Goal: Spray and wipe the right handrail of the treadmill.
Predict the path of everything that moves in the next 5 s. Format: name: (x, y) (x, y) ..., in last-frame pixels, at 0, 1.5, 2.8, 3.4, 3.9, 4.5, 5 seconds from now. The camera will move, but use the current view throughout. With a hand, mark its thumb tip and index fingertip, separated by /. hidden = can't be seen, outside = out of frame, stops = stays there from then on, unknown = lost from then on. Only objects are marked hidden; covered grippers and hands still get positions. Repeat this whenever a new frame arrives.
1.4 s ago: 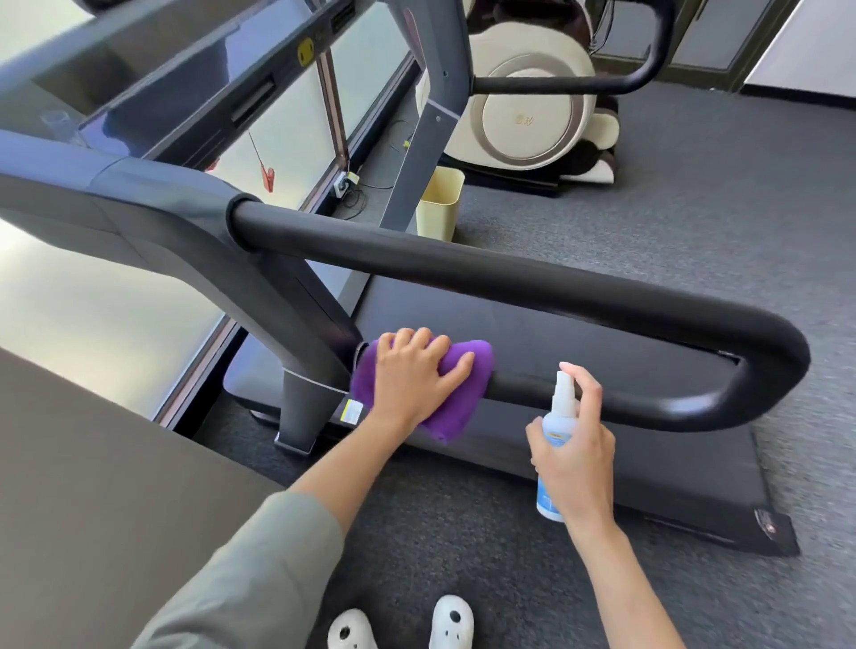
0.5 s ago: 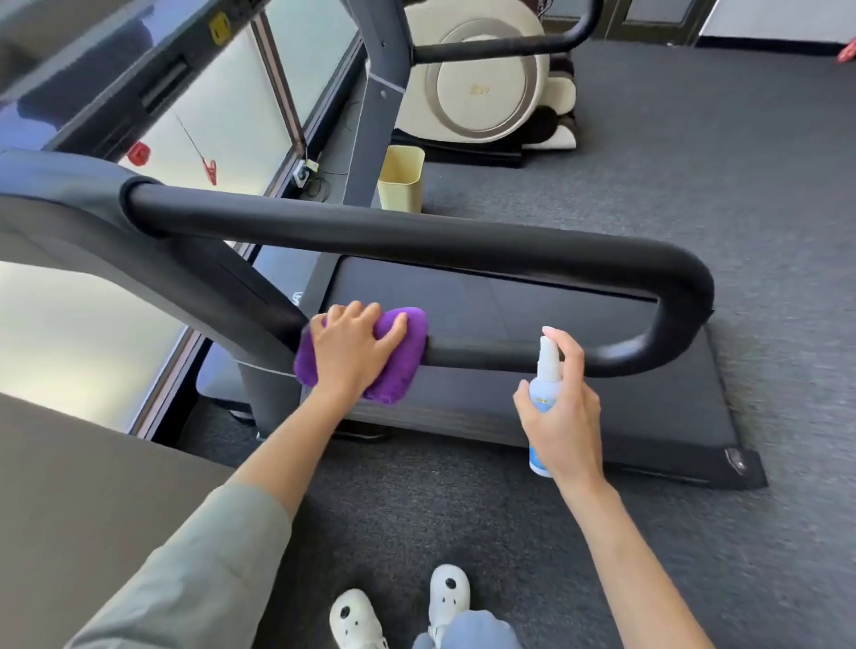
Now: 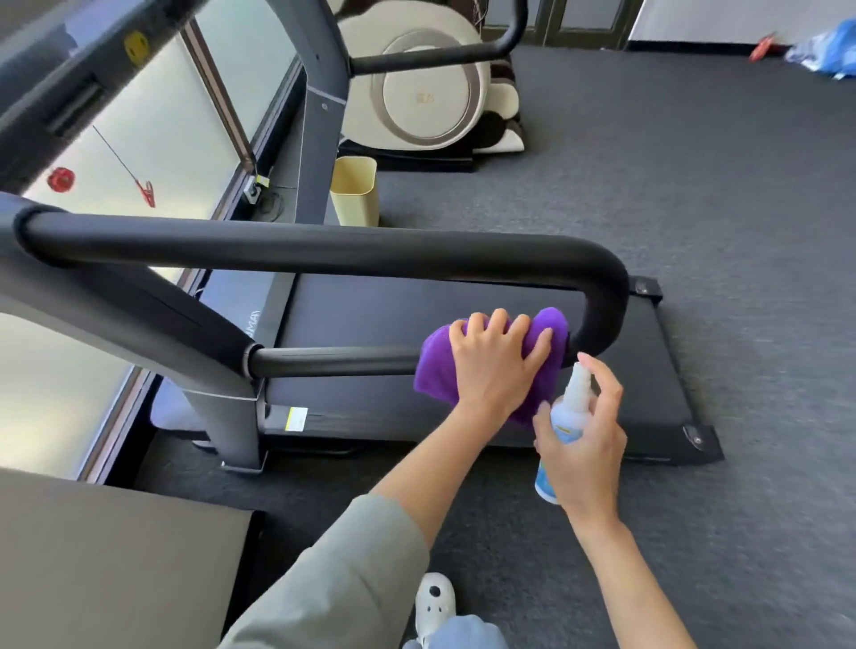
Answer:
purple cleaning cloth: (492, 364) (425, 363) (514, 360) (464, 365) (451, 365) (306, 370) (356, 363)
small white spray bottle with blue label: (566, 431) (587, 438) (608, 440) (593, 451) (553, 443) (492, 450) (440, 419)
left hand: (537, 333)/(511, 344) (470, 327)/(451, 334) (553, 325)/(526, 328) (515, 401)/(501, 323) (519, 389)/(485, 319) (357, 393)/(335, 335) (412, 374)/(394, 329)
right hand: (540, 406)/(577, 358) (565, 413)/(600, 369) (588, 413)/(629, 369) (573, 423)/(609, 381) (529, 417)/(560, 370) (474, 423)/(498, 377) (430, 397)/(446, 347)

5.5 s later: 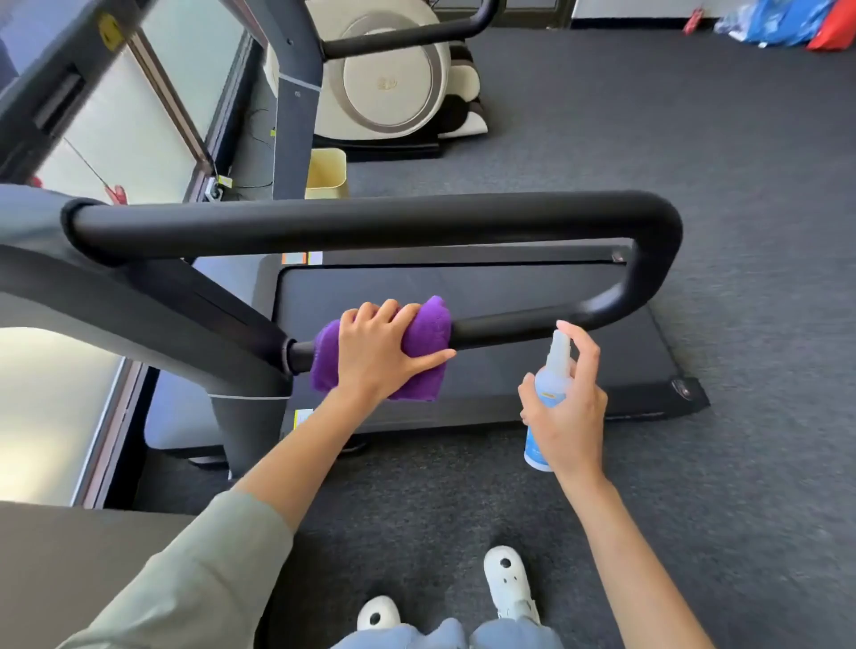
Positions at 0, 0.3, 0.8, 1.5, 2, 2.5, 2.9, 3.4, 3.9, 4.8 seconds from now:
purple cleaning cloth: (385, 349) (417, 351) (369, 390) (402, 360) (364, 360) (455, 358) (456, 349) (519, 347) (575, 337) (639, 278)
small white spray bottle with blue label: (550, 399) (578, 381) (547, 407) (543, 404) (539, 389) (584, 368) (624, 372) (672, 360) (693, 358) (738, 365)
left hand: (453, 348)/(414, 314) (455, 323)/(418, 327) (307, 381)/(325, 373) (367, 319)/(371, 347) (337, 324)/(341, 357) (434, 312)/(427, 341) (440, 310)/(431, 336) (505, 308)/(489, 334) (569, 297)/(561, 314) (685, 239)/(610, 237)
right hand: (529, 376)/(554, 326) (550, 366)/(564, 311) (513, 397)/(517, 345) (511, 393)/(518, 340) (506, 381)/(515, 326) (550, 362)/(559, 310) (586, 365)/(602, 311) (632, 351)/(658, 296) (655, 346)/(680, 291) (691, 351)/(739, 294)

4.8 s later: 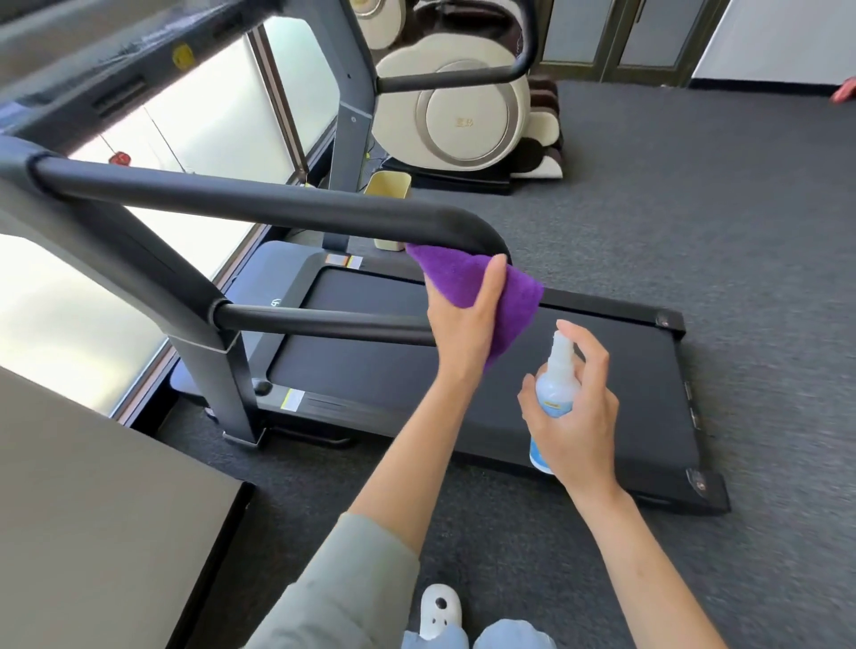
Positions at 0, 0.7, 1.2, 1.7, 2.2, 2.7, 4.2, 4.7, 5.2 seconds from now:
purple cleaning cloth: (476, 294) (470, 305) (378, 252) (421, 224) (292, 213) (175, 201) (309, 220) (370, 219) (389, 207)
small white spray bottle with blue label: (554, 401) (545, 401) (536, 367) (529, 342) (479, 302) (351, 292) (570, 337) (587, 249) (515, 193)
left hand: (501, 259)/(469, 254) (485, 276)/(470, 280) (421, 238)/(346, 227) (519, 214)/(454, 194) (375, 166)/(333, 180) (236, 159)/(207, 167) (390, 169)/(342, 181) (418, 165)/(385, 185) (414, 157)/(363, 167)
right hand: (524, 380)/(555, 326) (517, 378)/(547, 325) (510, 347)/(538, 286) (503, 320)/(533, 258) (453, 284)/(472, 210) (331, 274)/(322, 195) (542, 324)/(559, 251) (551, 243)/(571, 178) (480, 195)/(489, 126)

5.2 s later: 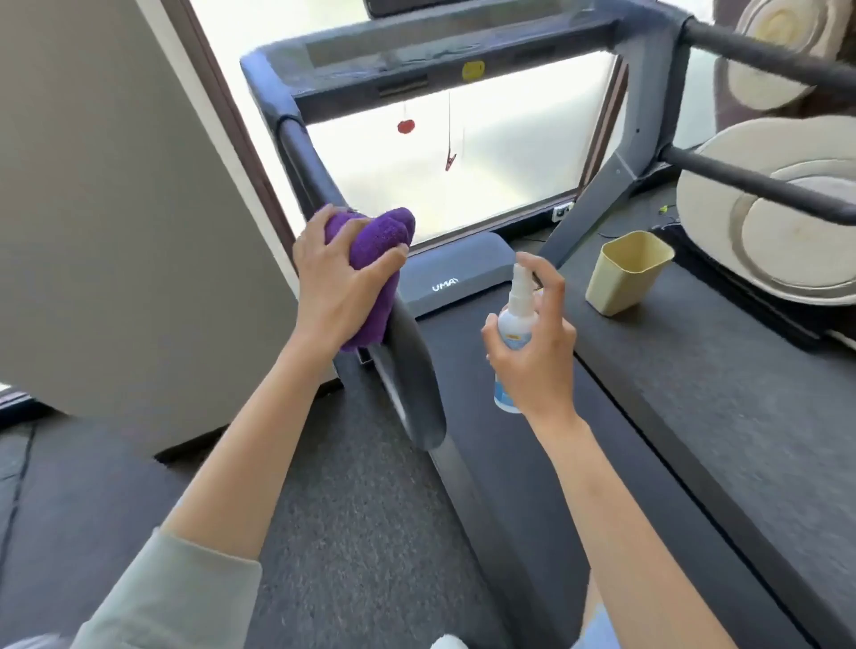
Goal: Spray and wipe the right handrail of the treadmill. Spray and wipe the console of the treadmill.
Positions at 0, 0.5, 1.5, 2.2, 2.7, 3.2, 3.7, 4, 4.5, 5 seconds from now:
purple cleaning cloth: (365, 270) (356, 276) (339, 273) (393, 257) (390, 273) (411, 294) (341, 204) (367, 240) (309, 164) (342, 211)
small white spray bottle with blue label: (515, 339) (563, 199) (358, 97) (359, 90) (346, 98) (338, 100) (326, 91) (328, 80) (331, 69) (336, 72)
left hand: (405, 246)/(385, 228) (405, 222)/(333, 216) (333, 205)/(290, 245) (355, 205)/(329, 280) (335, 229)/(345, 288) (350, 244)/(372, 324) (301, 152)/(314, 212) (311, 187)/(330, 262) (295, 119)/(276, 159) (300, 160)/(308, 218)
right hand: (490, 315)/(519, 260) (523, 202)/(521, 114) (335, 113)/(281, 50) (347, 119)/(303, 65) (335, 129)/(289, 74) (329, 136)/(280, 71) (313, 116)/(268, 64) (314, 101)/(273, 53) (315, 88)/(277, 42) (321, 89)/(283, 44)

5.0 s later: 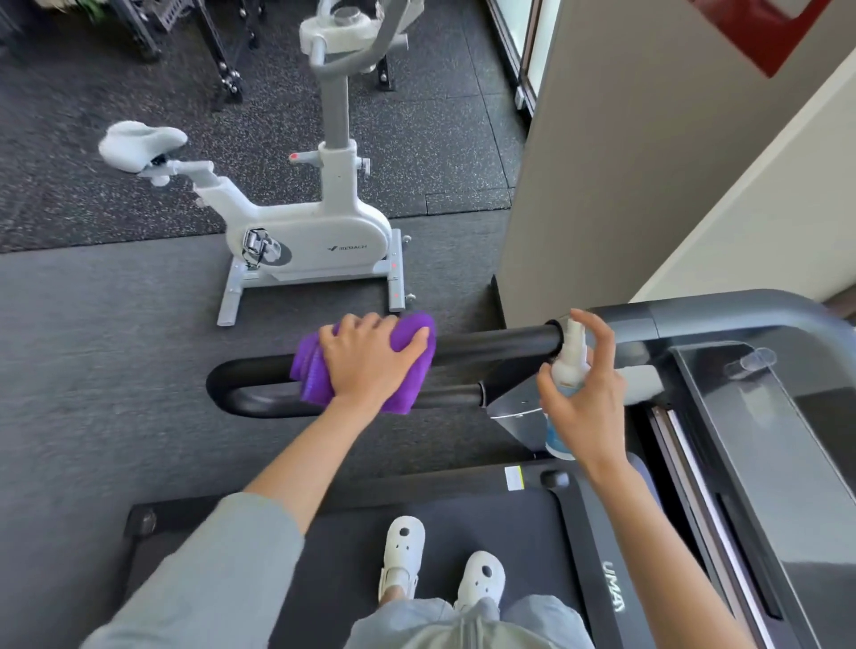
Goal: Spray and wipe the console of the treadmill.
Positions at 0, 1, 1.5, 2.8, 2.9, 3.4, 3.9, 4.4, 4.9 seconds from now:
purple cleaning cloth: (365, 363) (403, 354) (511, 335) (572, 322) (571, 323) (613, 318) (614, 318) (636, 315) (606, 322)
small white spray bottle with blue label: (568, 388) (583, 406) (688, 430) (832, 424) (847, 441) outside (782, 384) (813, 393) (841, 406)
small clear plastic bottle cap: (757, 361) (757, 361) (757, 361) (757, 361) (757, 361) (757, 361) (762, 360) (794, 371) (816, 379)
left hand: (423, 331)/(391, 339) (461, 332)/(432, 335) (574, 318)/(537, 309) (633, 307)/(592, 299) (635, 307)/(594, 299) (681, 312)/(642, 296) (678, 313)/(642, 298) (708, 315)/(684, 280) (660, 340)/(637, 294)
right hand: (548, 367)/(566, 317) (569, 386)/(594, 334) (678, 409)/(731, 363) (821, 408)/outside (836, 426)/outside outside (771, 362)/(824, 324) (786, 359)/outside (803, 359)/outside

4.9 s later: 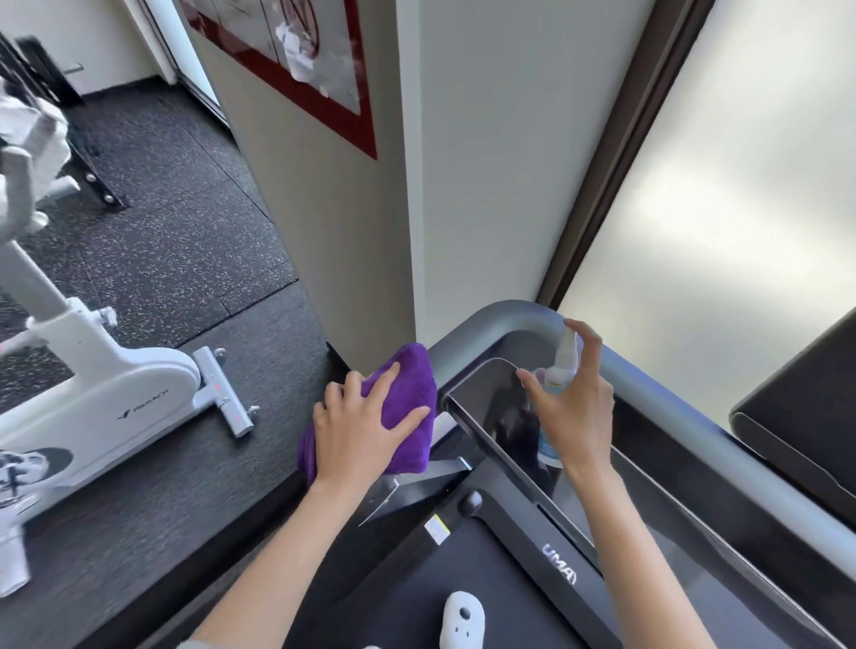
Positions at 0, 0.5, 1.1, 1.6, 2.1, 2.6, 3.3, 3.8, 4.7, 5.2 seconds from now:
purple cleaning cloth: (372, 415) (444, 356) (432, 367) (442, 368) (521, 333) (497, 407) (474, 415) (385, 362) (432, 374) (493, 403)
small white spray bottle with blue label: (558, 396) (567, 381) (598, 417) (614, 416) (642, 423) (638, 420) (630, 428) (513, 374) (620, 456) (658, 542)
small clear plastic bottle cap: (538, 377) (547, 363) (580, 395) (599, 391) (627, 394) (624, 391) (616, 403) (487, 366) (500, 374) hidden
left hand: (420, 409)/(389, 369) (494, 338)/(463, 306) (485, 357)/(457, 322) (487, 363)/(480, 338) (573, 321)/(568, 301) (542, 405)/(533, 367) (513, 403)/(498, 384) (406, 340)/(393, 327) (460, 351)/(449, 334) (526, 389)/(517, 366)
right hand: (520, 369)/(565, 325) (528, 357)/(572, 315) (564, 388)/(608, 348) (583, 384)/(638, 344) (613, 387)/(674, 353) (605, 384)/(666, 346) (595, 397)/(652, 357) (491, 367)/(514, 314) (608, 445)/(657, 379) (639, 529)/(677, 469)

